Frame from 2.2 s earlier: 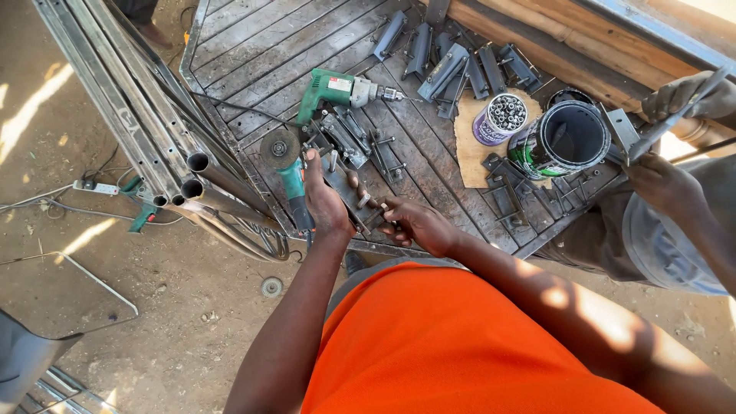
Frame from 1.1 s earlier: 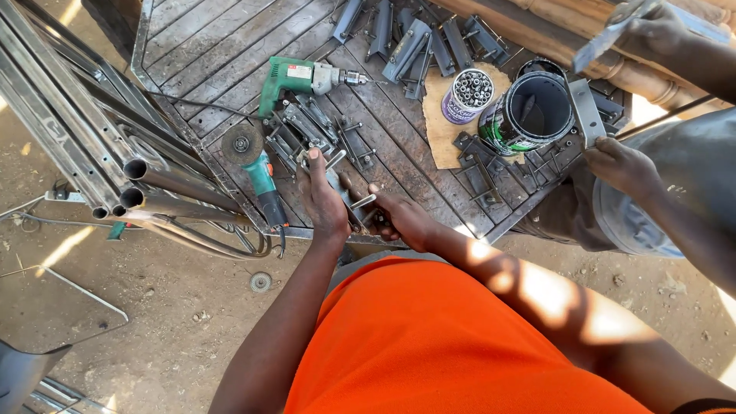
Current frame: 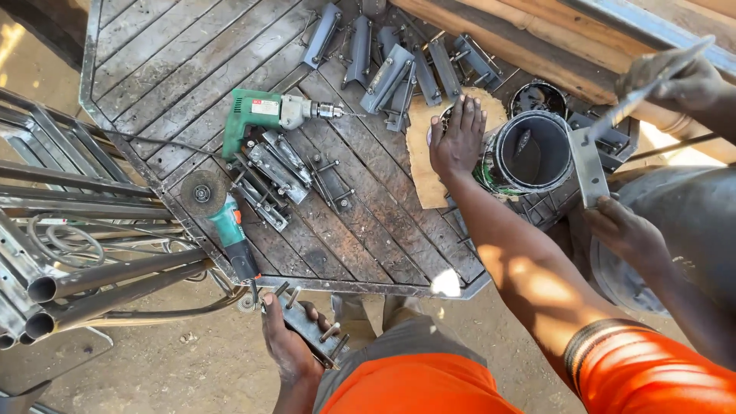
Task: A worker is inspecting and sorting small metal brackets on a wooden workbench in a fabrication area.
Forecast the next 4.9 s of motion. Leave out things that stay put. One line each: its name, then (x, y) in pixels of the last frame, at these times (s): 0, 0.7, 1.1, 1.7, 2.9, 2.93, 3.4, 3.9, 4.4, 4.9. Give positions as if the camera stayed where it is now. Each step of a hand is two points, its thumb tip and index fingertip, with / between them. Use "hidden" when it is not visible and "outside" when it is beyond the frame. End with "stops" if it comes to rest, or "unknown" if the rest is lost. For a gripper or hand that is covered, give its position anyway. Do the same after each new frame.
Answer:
steel angle bracket with bolts: (308, 328) (330, 313) (376, 251) (446, 213) (424, 235) stops
rusty steel angle bracket with bolts: (331, 184) (331, 184) (331, 184) (331, 184) (317, 256) (316, 258) (307, 268) (312, 271) (312, 272) (306, 268)
left hand: (265, 297)/(304, 304) (296, 277)/(319, 277) (360, 239)/(367, 246) (357, 231)/(369, 228) (265, 258)/(281, 247) (264, 261)/(277, 248) (255, 294)/(272, 290) (253, 315)/(268, 294) (261, 313)/(276, 299) (256, 311)/(275, 293)
right hand: (437, 117)/(462, 94) (417, 154)/(445, 123) (367, 287)/(378, 250) (389, 214)/(391, 190) (314, 284)/(322, 275) (311, 282)/(316, 277) (292, 297)/(277, 301) (298, 299)/(282, 283) (301, 306)/(276, 302) (303, 311)/(281, 286)

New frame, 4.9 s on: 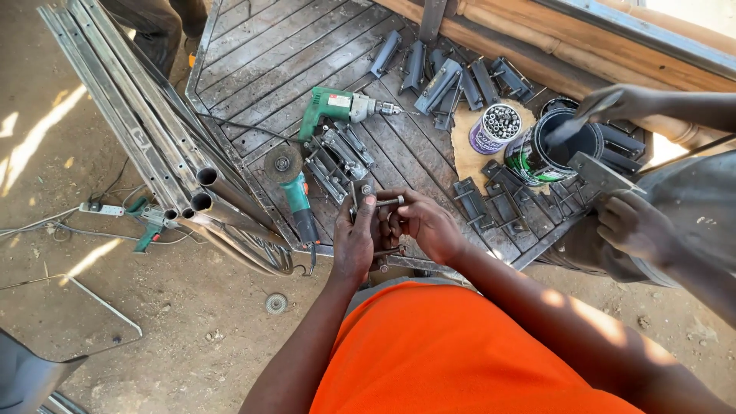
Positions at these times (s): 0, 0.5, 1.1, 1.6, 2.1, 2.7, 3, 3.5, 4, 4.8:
left hand: (369, 196)/(377, 194) (371, 191)/(370, 188) (345, 188)/(336, 193) (348, 184)/(334, 192) (339, 204)/(335, 207) (338, 202)/(330, 210) (346, 190)/(336, 196) (394, 213)/(364, 195) (372, 200)/(376, 218) (355, 188)/(374, 187)
right hand: (399, 208)/(379, 194) (407, 182)/(380, 190) (397, 217)/(380, 234) (395, 229)/(383, 229) (395, 228)/(381, 227) (395, 235)/(383, 228) (394, 217)/(384, 224) (394, 184)/(388, 203) (392, 187)/(391, 201) (389, 175)/(371, 184)

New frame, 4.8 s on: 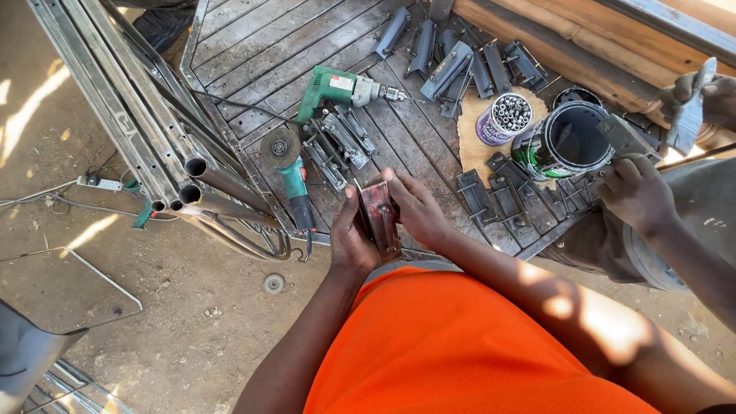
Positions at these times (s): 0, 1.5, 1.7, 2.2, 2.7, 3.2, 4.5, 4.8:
rusty steel angle bracket with bolts: (379, 219) (378, 219) (377, 223) (383, 225) (356, 207) (360, 212) stops
left hand: (350, 185)/(370, 184) (356, 178)/(373, 183) (355, 184)/(370, 186) (360, 187)/(377, 187) (347, 180)/(351, 180) (344, 180)/(360, 179) (353, 185)/(360, 189) (346, 189)/(350, 193)
right hand: (387, 172)/(368, 180) (395, 173)/(381, 180) (393, 171)/(388, 191) (398, 174)/(394, 187) (394, 208)/(395, 222) (393, 208)/(388, 207) (400, 236)/(390, 228) (401, 221)/(400, 228)

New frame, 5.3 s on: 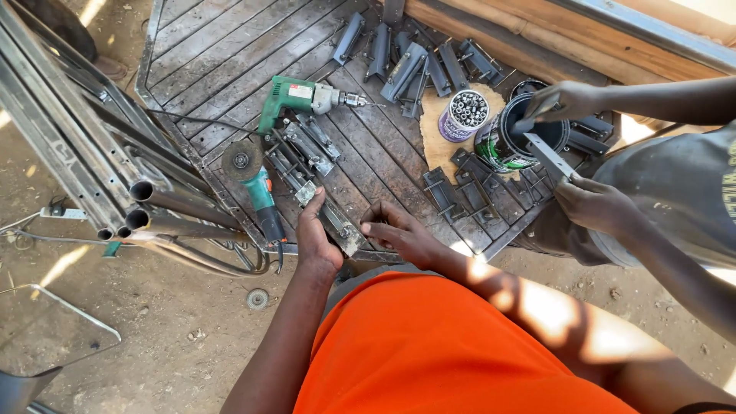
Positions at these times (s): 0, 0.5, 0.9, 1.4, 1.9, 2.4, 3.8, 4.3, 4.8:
rusty steel angle bracket with bolts: (331, 220) (344, 216) (385, 226) (401, 252) (403, 244) (401, 237) (423, 199) stops
worn steel angle bracket with bolts: (307, 148) (307, 148) (307, 148) (307, 148) (307, 148) (307, 148) (339, 175) (319, 194) (301, 230)
left hand: (317, 201)/(322, 208) (332, 193)/(340, 197) (388, 189)/(373, 206) (403, 209)/(378, 231) (408, 200)/(378, 224) (405, 195)/(380, 215) (315, 166)/(317, 158) (316, 155)/(313, 174) (303, 194)/(276, 192)
right hand: (365, 225)/(362, 226) (391, 220)/(387, 219) (443, 159)/(439, 163) (454, 93)/(465, 77) (446, 102)/(465, 79) (455, 95)/(475, 74) (350, 162)/(348, 166) (310, 209)/(320, 189) (322, 203)/(326, 203)

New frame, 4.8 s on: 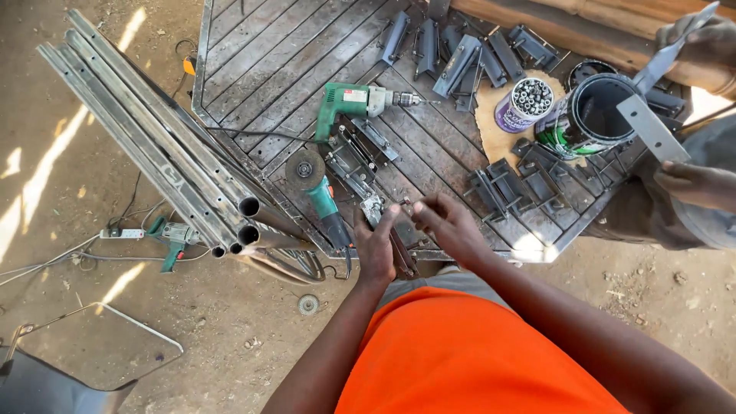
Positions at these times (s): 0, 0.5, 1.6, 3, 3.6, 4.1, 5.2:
worn steel angle bracket with bolts: (386, 236) (392, 256) (443, 226) (424, 242) (418, 237) (413, 231) (403, 215)
left hand: (403, 199)/(361, 199) (412, 217)/(396, 218) (461, 188)/(408, 214) (424, 195)/(381, 228) (423, 196)/(380, 223) (417, 179)/(371, 214) (390, 174)/(390, 185)
right hand: (415, 207)/(414, 206) (421, 223)/(411, 218) (474, 214)/(464, 229) (458, 231)/(442, 231) (458, 233)/(439, 231) (458, 224)/(441, 228) (452, 203)/(441, 221)

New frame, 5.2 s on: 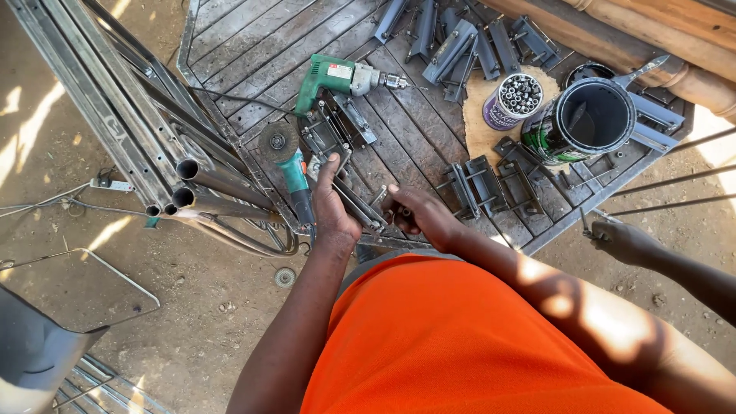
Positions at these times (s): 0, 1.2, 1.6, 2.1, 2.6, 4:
worn steel angle bracket with bolts: (350, 198) (343, 192) (350, 192) (352, 189) (366, 193) (381, 215)
left hand: (337, 154)/(340, 166) (314, 154)/(327, 171) (327, 153)/(336, 169) (338, 153)/(344, 169) (350, 156)/(357, 170) (379, 179)/(382, 181)
right hand: (400, 192)/(388, 208) (384, 197)/(374, 204) (383, 198)/(372, 203) (399, 212)/(377, 207) (401, 208)/(387, 211) (400, 175)/(391, 192)

